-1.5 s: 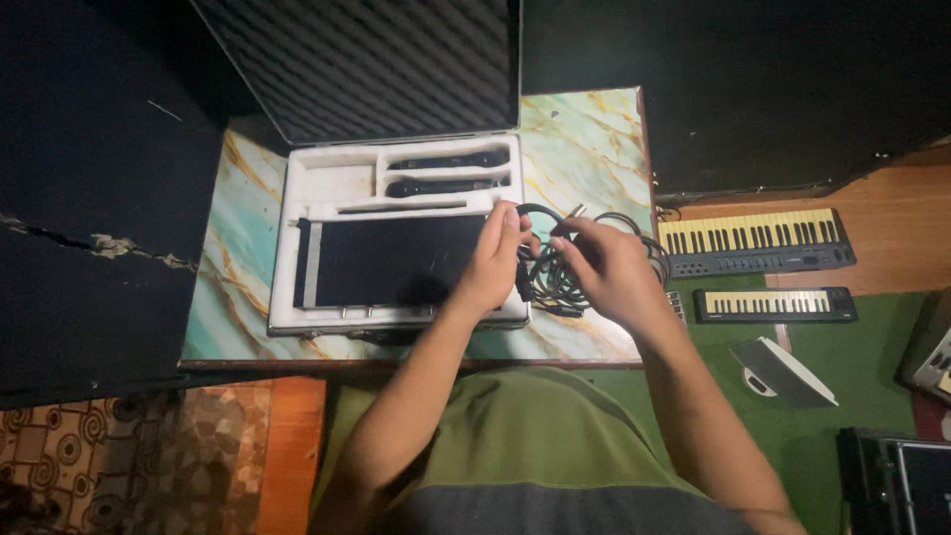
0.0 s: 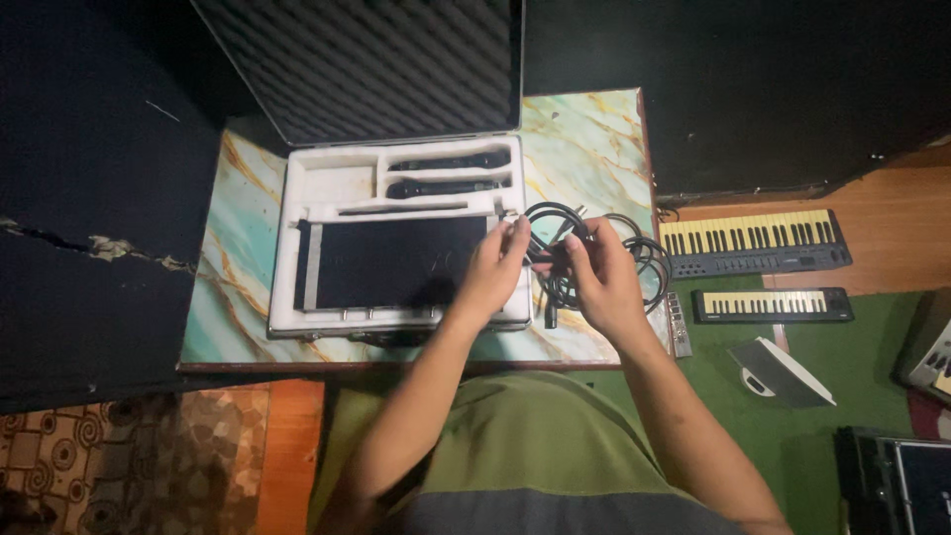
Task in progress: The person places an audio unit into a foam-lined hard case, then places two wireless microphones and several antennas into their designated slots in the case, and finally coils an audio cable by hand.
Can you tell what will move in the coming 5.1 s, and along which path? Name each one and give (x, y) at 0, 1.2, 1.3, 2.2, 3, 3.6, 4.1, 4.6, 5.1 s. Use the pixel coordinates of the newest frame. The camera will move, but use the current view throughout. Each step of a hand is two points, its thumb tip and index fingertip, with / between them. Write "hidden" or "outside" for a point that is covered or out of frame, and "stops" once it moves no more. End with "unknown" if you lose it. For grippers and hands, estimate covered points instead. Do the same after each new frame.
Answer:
black audio cable: (548, 235) (544, 257) (546, 252) (540, 243) (560, 229) (561, 220) (564, 220) (547, 229) (543, 242)
left hand: (526, 223)/(525, 244) (522, 224)/(527, 250) (523, 223)/(527, 251) (506, 220)/(526, 235) (526, 204)/(559, 204) (536, 222)/(501, 227) (524, 231)/(531, 256) (531, 236)/(534, 225) (515, 231)/(529, 237)
right hand: (570, 240)/(566, 240) (546, 261)/(576, 189) (548, 258)/(562, 191) (550, 252)/(556, 230) (576, 229)/(578, 238) (584, 224)/(585, 226) (588, 223)/(590, 220) (571, 233)/(579, 243) (549, 253)/(568, 260)

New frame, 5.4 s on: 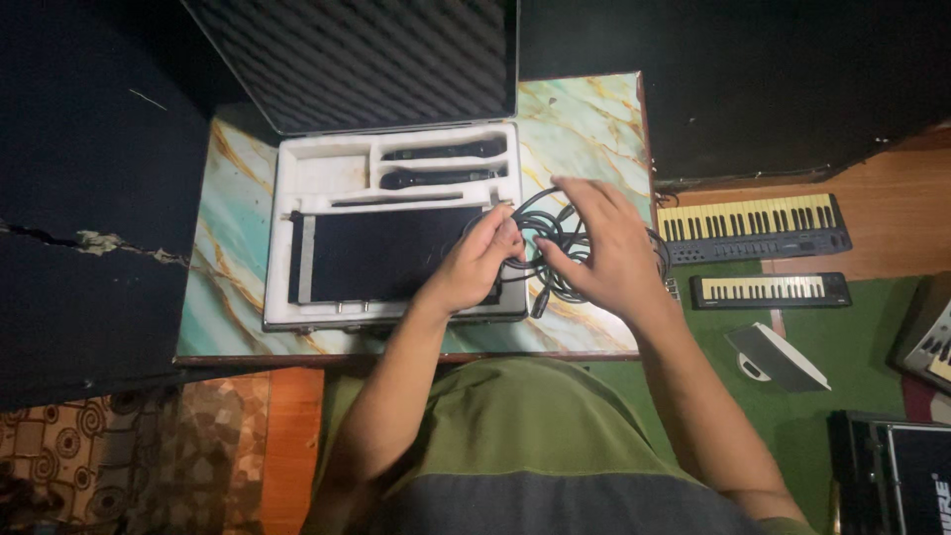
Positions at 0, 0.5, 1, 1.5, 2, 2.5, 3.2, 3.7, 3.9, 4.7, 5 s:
black audio cable: (536, 235) (537, 228) (546, 219) (559, 214) (551, 227) (537, 239) (530, 227) (526, 211) (527, 213) (536, 207) (545, 204)
left hand: (510, 227)/(524, 217) (518, 217)/(529, 220) (495, 211)/(545, 243) (520, 245)/(541, 233) (521, 225)/(531, 217) (525, 235)/(534, 237) (511, 220)/(510, 215) (506, 203)/(520, 201) (507, 202)/(523, 202) (507, 200)/(524, 191) (491, 206)/(507, 210)
right hand: (541, 240)/(566, 184) (552, 230)/(561, 215) (561, 217)/(564, 213) (575, 211)/(583, 208) (568, 224)/(580, 228) (549, 242)/(566, 241) (543, 241)/(563, 222) (556, 223)/(554, 193) (546, 232)/(549, 194) (553, 218)/(553, 221) (563, 212)/(564, 213)

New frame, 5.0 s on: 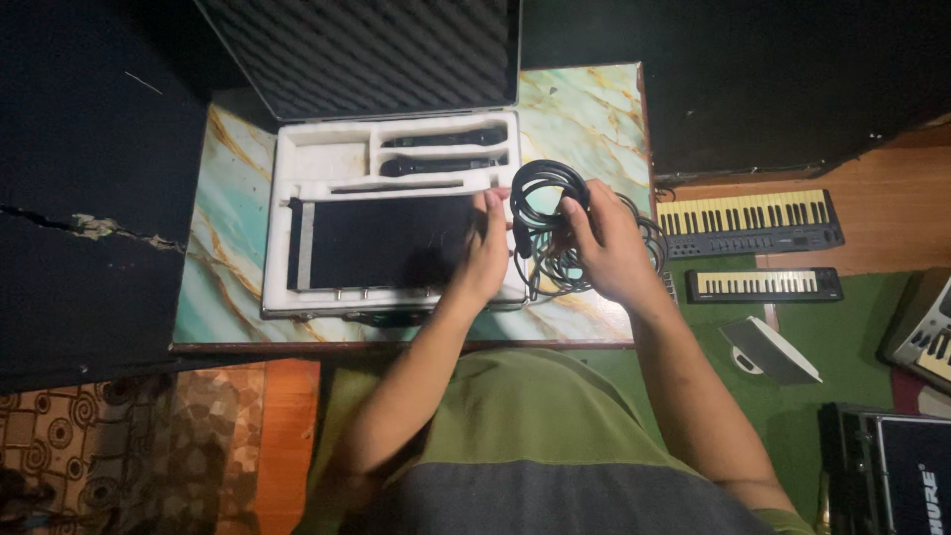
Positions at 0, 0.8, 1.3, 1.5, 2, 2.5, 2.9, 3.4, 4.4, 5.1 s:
black audio cable: (547, 195) (550, 204) (544, 221) (543, 223) (545, 233) (538, 217) (532, 217) (535, 206) (530, 199) (539, 206)
left hand: (493, 196)/(508, 201) (500, 215)/(507, 197) (526, 219)/(529, 200) (526, 213)/(531, 199) (521, 230)/(535, 201) (519, 209)/(523, 195) (516, 199)/(520, 195) (519, 193)/(523, 191) (511, 185)/(516, 185) (520, 190)/(534, 193)
right hand: (565, 202)/(566, 204) (567, 205)/(575, 209) (560, 219)/(562, 222) (556, 224)/(555, 229) (547, 244)/(549, 173) (546, 220)/(555, 199) (572, 240)/(552, 186) (569, 219)/(562, 185) (548, 230)/(556, 198) (550, 221)/(541, 208)

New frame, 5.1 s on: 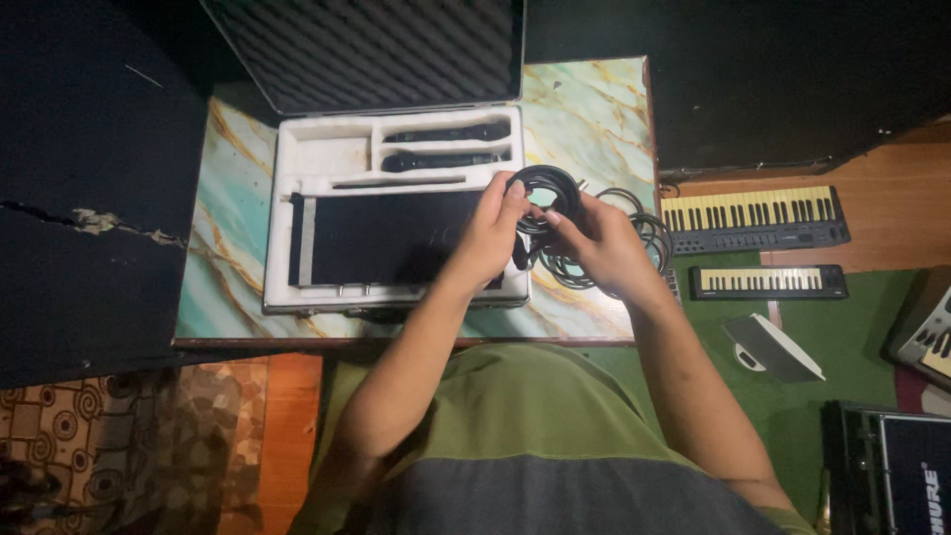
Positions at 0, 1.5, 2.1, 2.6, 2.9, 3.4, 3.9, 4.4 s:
black audio cable: (541, 201) (573, 218) (557, 235) (557, 242) (550, 243) (542, 234) (528, 226) (515, 225)
left hand: (522, 185)/(536, 187) (485, 222)/(477, 229) (520, 213)/(526, 189) (544, 222)/(558, 199) (532, 218)/(549, 206) (525, 210)/(542, 201) (506, 200)/(527, 192) (490, 203)/(504, 193)
right hand: (552, 216)/(543, 203) (583, 225)/(591, 223) (569, 242)/(569, 245) (556, 244)/(558, 246) (545, 248)/(569, 234) (544, 238)/(563, 241) (542, 241)/(535, 242) (529, 241)/(523, 247)

